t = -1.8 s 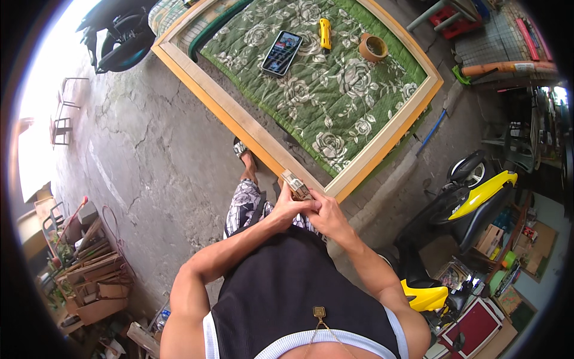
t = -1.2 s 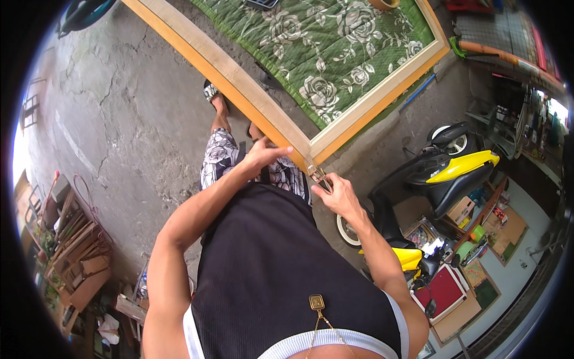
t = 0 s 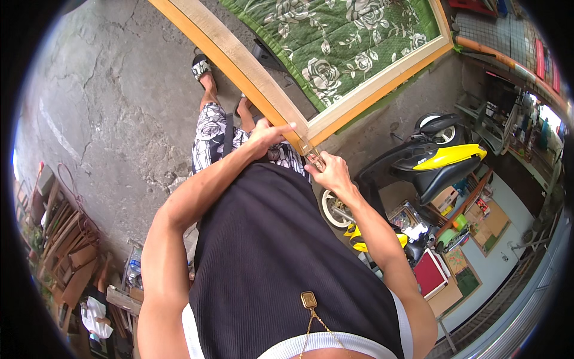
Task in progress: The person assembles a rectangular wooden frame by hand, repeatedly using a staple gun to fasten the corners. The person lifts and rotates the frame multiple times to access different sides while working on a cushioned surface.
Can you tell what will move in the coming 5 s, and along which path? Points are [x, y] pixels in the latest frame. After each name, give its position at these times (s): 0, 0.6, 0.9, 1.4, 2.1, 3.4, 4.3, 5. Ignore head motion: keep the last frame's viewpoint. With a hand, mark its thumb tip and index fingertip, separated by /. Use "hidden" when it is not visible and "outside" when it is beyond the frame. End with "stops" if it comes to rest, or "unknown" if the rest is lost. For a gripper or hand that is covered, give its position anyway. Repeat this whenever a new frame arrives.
rectangular wooden frame: [300, 36] [305, 51] [306, 50] [307, 54] [308, 51] [296, 21] [294, 20] [286, 7]
metal staple gun: [313, 156] [314, 159] [317, 159] [316, 160] [329, 158] [268, 100] stops
left hand: [296, 129]/[292, 124] [311, 160]/[299, 124] [312, 158]/[298, 126] [313, 160]/[297, 125] [308, 153]/[300, 125] [232, 55]/[239, 60] [236, 57]/[241, 62] [227, 52]/[237, 59]
right hand: [308, 167]/[322, 164] [311, 166]/[321, 163] [307, 169]/[323, 165] [313, 168]/[322, 161] [326, 169]/[336, 169] [257, 111]/[275, 104] [254, 114]/[279, 107] [253, 109]/[274, 101]

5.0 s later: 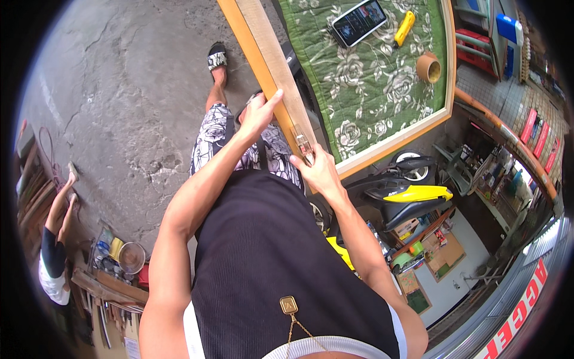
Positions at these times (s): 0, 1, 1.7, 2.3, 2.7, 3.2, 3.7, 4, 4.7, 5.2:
rectangular wooden frame: [341, 63] [334, 50] [322, 14] outside outside outside outside outside outside outside
metal staple gun: [305, 148] [272, 77] [266, 57] outside outside outside outside outside outside outside
left hand: [278, 90]/[279, 94] [253, 28]/[255, 39] outside/[236, 3] outside outside outside outside outside outside outside
right hand: [294, 156]/[308, 149] [263, 88]/[280, 89] [258, 72]/[273, 75] [217, 5]/[242, 6] [217, 7]/[241, 6] [223, 1]/[242, 4] outside outside outside outside

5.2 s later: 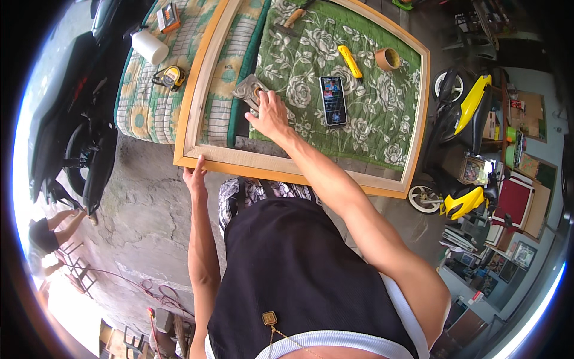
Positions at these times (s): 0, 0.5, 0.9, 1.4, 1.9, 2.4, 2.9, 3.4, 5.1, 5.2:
rectangular wooden frame: [303, 90] [322, 96] [322, 96] [320, 92] [317, 90] [327, 96] [366, 108] [358, 106] [341, 121] [342, 121]
metal staple gun: [251, 92] [267, 100] [267, 100] [267, 100] [267, 100] [267, 100] [267, 100] [267, 100] [376, 131] [383, 131]
left hand: [201, 157]/[196, 155] [186, 160]/[180, 165] [171, 117]/[162, 118] [205, 70]/[186, 55] [217, 50]/[192, 44] [213, 67]/[191, 70] [252, 169]/[237, 180] [282, 197]/[272, 208] [314, 186]/[312, 184] [313, 184]/[311, 183]
right hand: [248, 115]/[261, 96] [335, 185]/[336, 182] [373, 191]/[371, 195] [346, 201]/[342, 202] [368, 177]/[356, 181] [397, 170]/[387, 176] [425, 107]/[415, 112] [405, 68]/[399, 74] [371, 139]/[368, 129] [377, 139]/[375, 130]

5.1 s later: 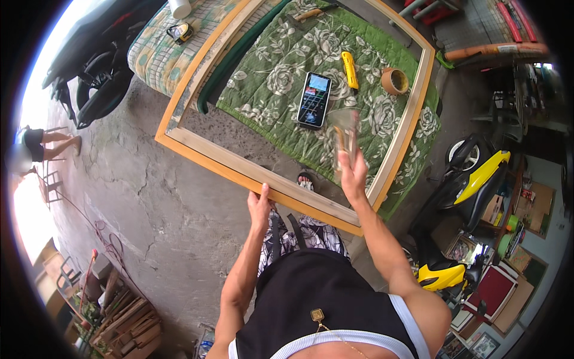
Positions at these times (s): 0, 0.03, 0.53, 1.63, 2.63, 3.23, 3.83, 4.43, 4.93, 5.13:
rectangular wooden frame: [300, 108] [303, 109] [346, 126] [335, 134] [335, 134] [336, 167] [345, 179] [349, 182] [345, 183] [343, 182]
metal staple gun: [345, 139] [356, 144] [363, 159] [343, 156] [360, 158] [370, 180] [368, 235] [366, 230] [367, 231] [372, 234]
left hand: [265, 185]/[267, 185] [265, 183]/[266, 183] [307, 197]/[304, 196] [295, 206]/[290, 207] [307, 212]/[306, 213] [337, 207]/[331, 203] [345, 211]/[340, 206] [346, 210]/[339, 207] [341, 210]/[340, 207] [337, 209]/[336, 207]
right hand: [340, 151]/[343, 141] [349, 156]/[352, 147] [360, 149]/[365, 157] [341, 154]/[348, 129] [354, 139]/[360, 122] [363, 180]/[364, 175] [366, 241]/[372, 231] [365, 236]/[372, 231] [370, 238]/[373, 227] [371, 244]/[377, 234]

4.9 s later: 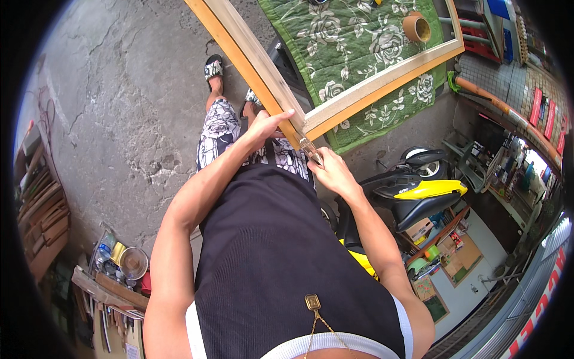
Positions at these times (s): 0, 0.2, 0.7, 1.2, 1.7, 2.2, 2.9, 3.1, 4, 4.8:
rectangular wooden frame: [327, 43] [326, 42] [321, 33] [310, 16] [303, 1] outside outside outside outside outside
metal staple gun: [311, 151] [316, 157] [291, 116] [280, 100] [279, 101] [247, 58] [243, 48] [240, 50] [204, 11] [206, 11]
left hand: [291, 110]/[289, 112] [287, 107]/[284, 110] [244, 56]/[250, 61] [246, 45]/[248, 54] [246, 47]/[248, 61] [218, 16]/[225, 27] [224, 16]/[225, 28] [223, 16]/[224, 27] outside outside
right hand: [310, 164]/[318, 154] [309, 172]/[320, 164] [281, 136]/[298, 121] [268, 115]/[287, 106] [274, 114]/[282, 102] [232, 73]/[255, 65] [227, 62]/[253, 55] [230, 60]/[249, 59] [190, 16]/[211, 13] [191, 19]/[212, 14]

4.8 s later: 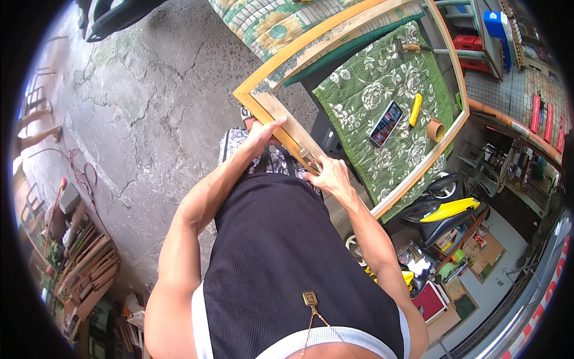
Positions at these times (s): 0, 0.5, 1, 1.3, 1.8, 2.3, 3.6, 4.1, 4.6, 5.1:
rectangular wooden frame: [359, 103] [367, 87] [364, 92] [363, 95] stops
metal staple gun: [311, 162] [308, 160] [303, 146] [277, 126] [275, 126] [322, 108] outside outside outside outside
smartphone with lit screen: [386, 124] [386, 124] [386, 124] [386, 124] [386, 124] [386, 124] [383, 120] [383, 108] [381, 102] [381, 102]
left hand: [283, 117]/[280, 120] [283, 119]/[281, 122] [250, 95]/[258, 103] [231, 80]/[255, 90] [226, 83]/[255, 93] [262, 105]/[261, 105] [236, 21]/[221, 13] outside [257, 83]/[236, 57] [252, 67]/[236, 38]
right hand: [307, 174]/[317, 165] [305, 171]/[317, 163] [296, 161]/[309, 150] [271, 138]/[287, 129] [270, 134]/[284, 131] [316, 99]/[319, 107] [357, 133]/[388, 139] [358, 111]/[385, 121] [375, 204]/[379, 211] [364, 203]/[365, 211]

